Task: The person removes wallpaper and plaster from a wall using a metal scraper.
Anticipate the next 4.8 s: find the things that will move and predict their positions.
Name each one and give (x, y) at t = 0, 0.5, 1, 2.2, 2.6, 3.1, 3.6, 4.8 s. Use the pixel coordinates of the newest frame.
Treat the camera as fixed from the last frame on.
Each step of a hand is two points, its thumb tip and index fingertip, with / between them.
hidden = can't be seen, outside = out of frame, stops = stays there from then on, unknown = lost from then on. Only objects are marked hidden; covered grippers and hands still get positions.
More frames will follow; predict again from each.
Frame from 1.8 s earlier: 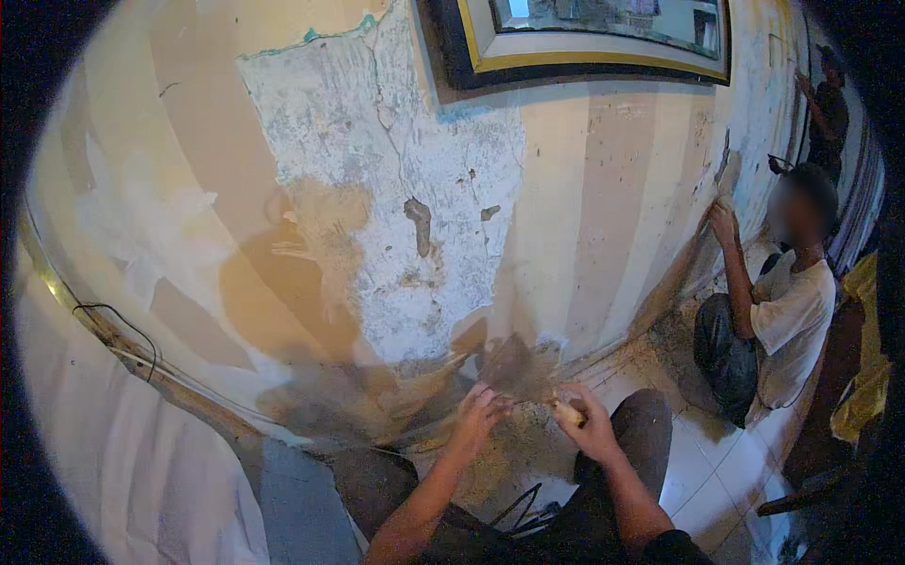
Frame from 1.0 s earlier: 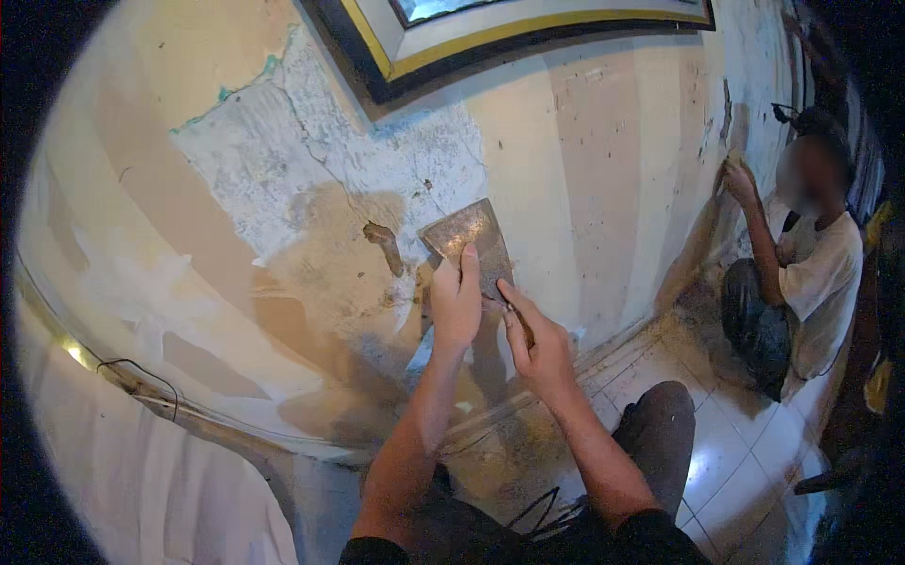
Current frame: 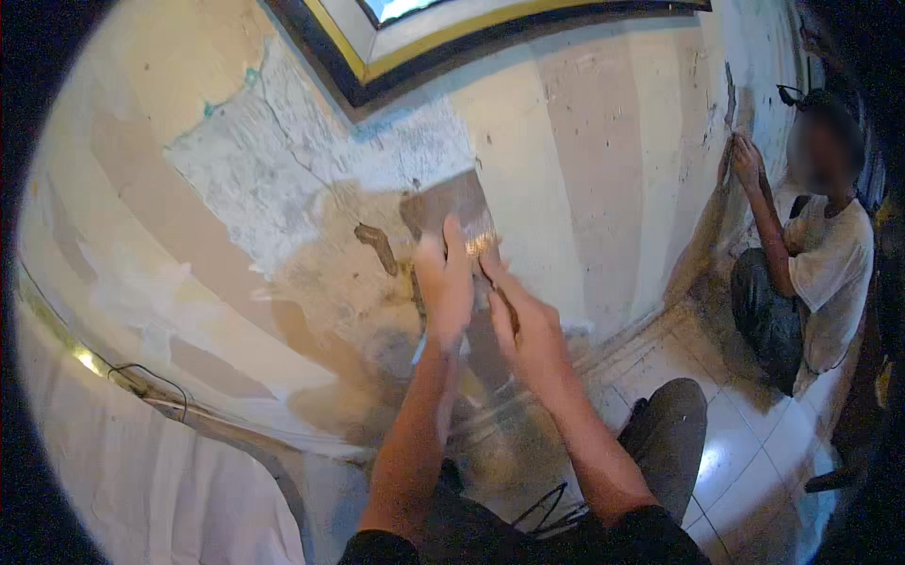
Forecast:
metal scraper with wooden handle: (475, 237) (477, 219) (482, 216) (485, 189) (483, 181) (479, 167) (477, 187) (475, 181)
left hand: (448, 205)/(465, 231) (455, 197)/(470, 213) (459, 195)/(474, 218) (454, 176)/(483, 178) (446, 149)/(474, 159) (445, 149)/(472, 158) (438, 155)/(467, 171) (439, 142)/(469, 156)
right hand: (493, 294)/(489, 254) (500, 277)/(498, 235) (513, 270)/(504, 232) (512, 256)/(503, 214) (505, 235)/(493, 192) (507, 222)/(496, 175) (502, 239)/(489, 195) (504, 230)/(491, 185)

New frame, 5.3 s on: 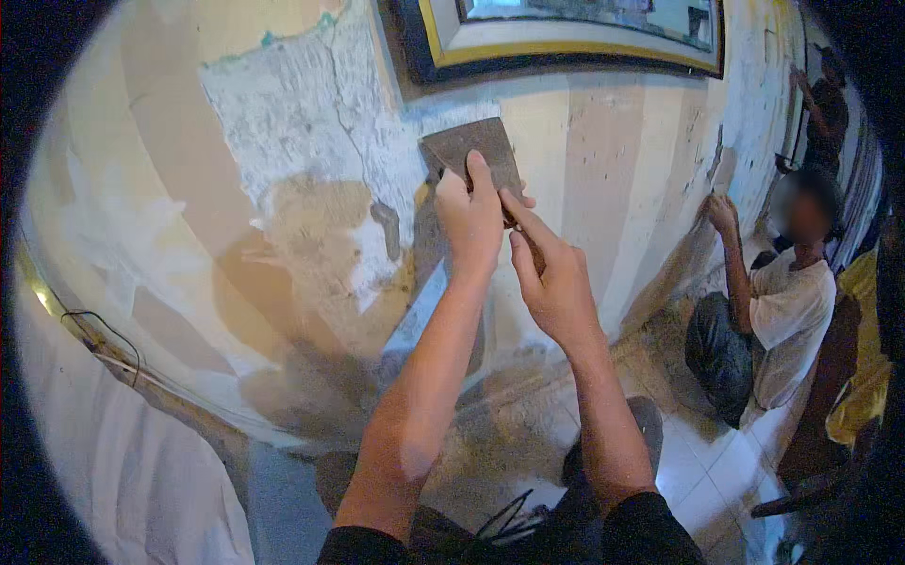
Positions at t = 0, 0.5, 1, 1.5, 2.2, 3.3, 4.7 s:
metal scraper with wooden handle: (498, 188) (496, 182) (562, 320) (596, 306) (542, 168) (537, 171) (504, 171)
left hand: (472, 139)/(492, 166) (470, 147)/(489, 174) (430, 397)/(434, 395) (416, 394)/(419, 391) (446, 391)/(450, 390) (441, 392)/(447, 391) (432, 385)/(439, 385)
right hand: (516, 238)/(511, 195) (509, 238)/(503, 194) (568, 349)/(583, 314) (596, 333)/(611, 314) (552, 212)/(534, 210) (541, 215)/(529, 220) (516, 216)/(508, 223)

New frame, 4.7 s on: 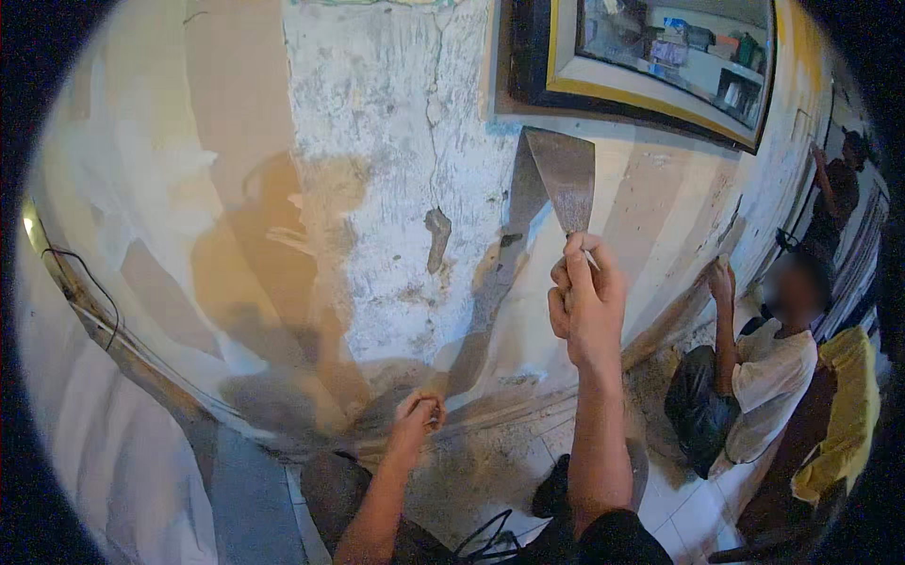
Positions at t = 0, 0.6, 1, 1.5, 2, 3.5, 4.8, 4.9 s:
metal scraper with wooden handle: (571, 208) (530, 209) (538, 209) (542, 207) (555, 208) (538, 213) (580, 348) (582, 348)
left hand: (431, 400)/(438, 402) (428, 403)/(435, 403) (430, 404)/(438, 404) (428, 406)/(435, 407) (427, 404)/(434, 406) (436, 406)/(443, 406) (499, 203)/(516, 183) (509, 203)/(523, 182)
right hand: (573, 253)/(564, 258) (534, 260)/(522, 266) (535, 260)/(525, 260) (542, 256)/(532, 258) (554, 259)/(544, 256) (542, 258)/(531, 258) (575, 379)/(569, 380) (577, 378)/(572, 379)

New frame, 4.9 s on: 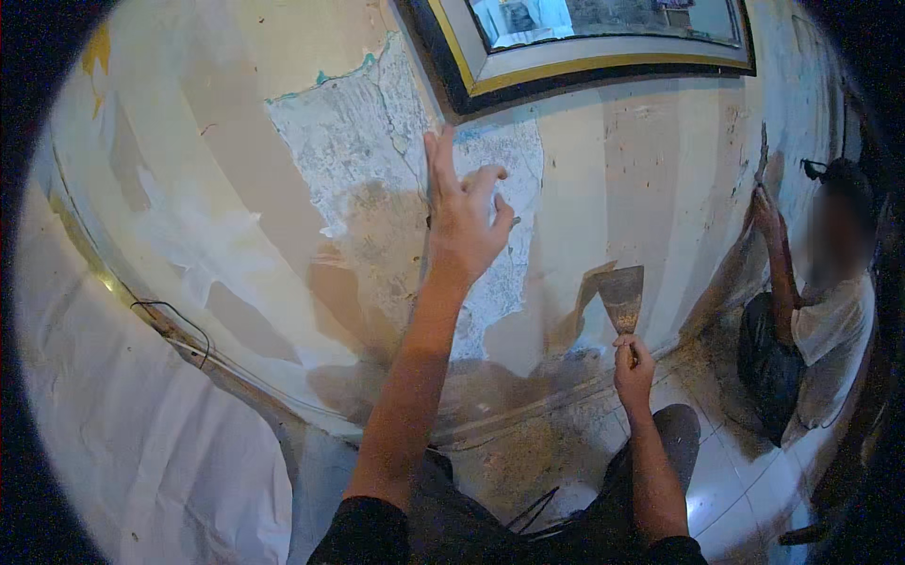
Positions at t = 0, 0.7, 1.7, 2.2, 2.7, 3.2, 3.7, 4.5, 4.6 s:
metal scraper with wooden handle: (624, 315) (620, 316) (564, 432) (462, 280) (391, 233) (378, 220) (382, 221) (363, 195) (368, 214)
left hand: (493, 194)/(499, 172) (523, 247)/(531, 235) (523, 460)/(526, 449) (451, 296)/(460, 257) (415, 237)/(414, 215) (400, 225)/(398, 201) (405, 237)/(409, 208) (386, 215)/(393, 189) (387, 221)/(394, 197)
right hand: (621, 347)/(617, 348) (619, 348)/(615, 347) (573, 440)/(572, 435) (472, 325)/(467, 326) (391, 276)/(385, 280) (378, 259)/(375, 265) (388, 268)/(387, 271) (368, 248)/(365, 251) (367, 254)/(365, 260)

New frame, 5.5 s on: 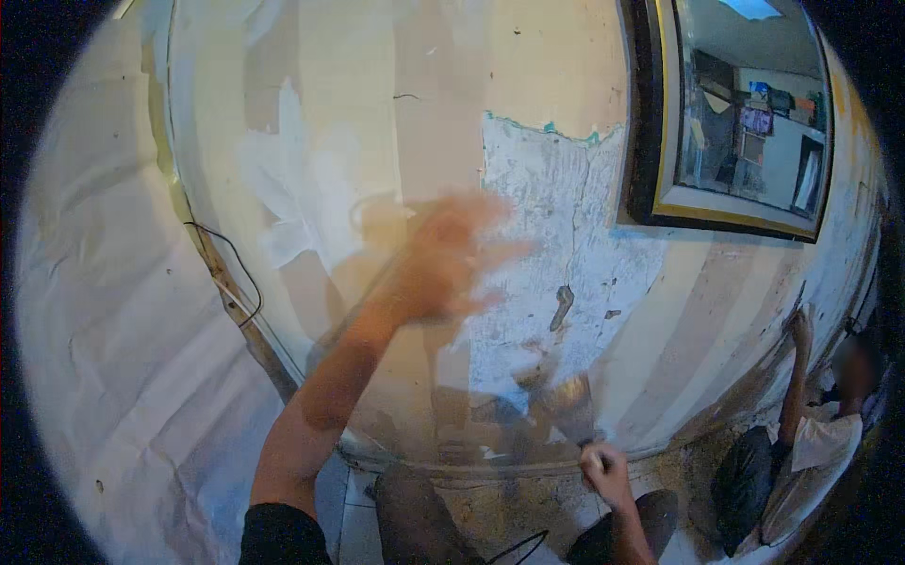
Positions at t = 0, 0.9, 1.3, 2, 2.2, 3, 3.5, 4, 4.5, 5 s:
metal scraper with wooden handle: (577, 422) (578, 496) (567, 483) (542, 274) (530, 281) (527, 265) (525, 249) (526, 214) (526, 242) (530, 233)
left hand: (488, 290)/(517, 243) (538, 503)/(541, 496) (484, 493)/(503, 482) (559, 294)/(565, 282) (545, 298)/(549, 282) (549, 281)/(548, 263) (543, 270)/(545, 257) (546, 248)/(550, 230) (550, 260)/(554, 244) (555, 254)/(553, 238)
right hand: (584, 457)/(584, 463) (581, 513)/(578, 507) (582, 500)/(574, 495) (551, 315)/(544, 321) (527, 319)/(521, 325) (522, 296)/(512, 303) (522, 291)/(513, 292) (522, 262)/(513, 271) (525, 264)/(515, 269) (535, 274)/(528, 281)

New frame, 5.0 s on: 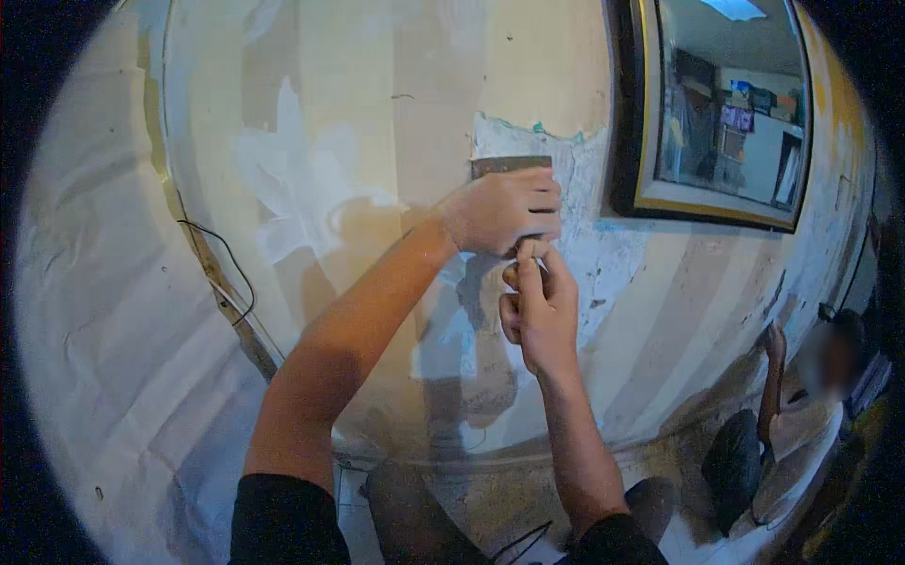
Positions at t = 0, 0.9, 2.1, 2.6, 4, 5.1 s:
metal scraper with wooden handle: (520, 226) (511, 184) (517, 189) (518, 193) (533, 368) (578, 445)
left hand: (543, 246)/(542, 231) (529, 212)/(537, 195) (535, 210)/(539, 194) (538, 212)/(539, 197) (523, 381)/(542, 360) (540, 394)/(557, 369)
right hand: (526, 264)/(520, 271) (507, 220)/(501, 225) (512, 215)/(507, 222) (517, 228)/(508, 233) (538, 394)/(533, 401) (576, 474)/(577, 470)

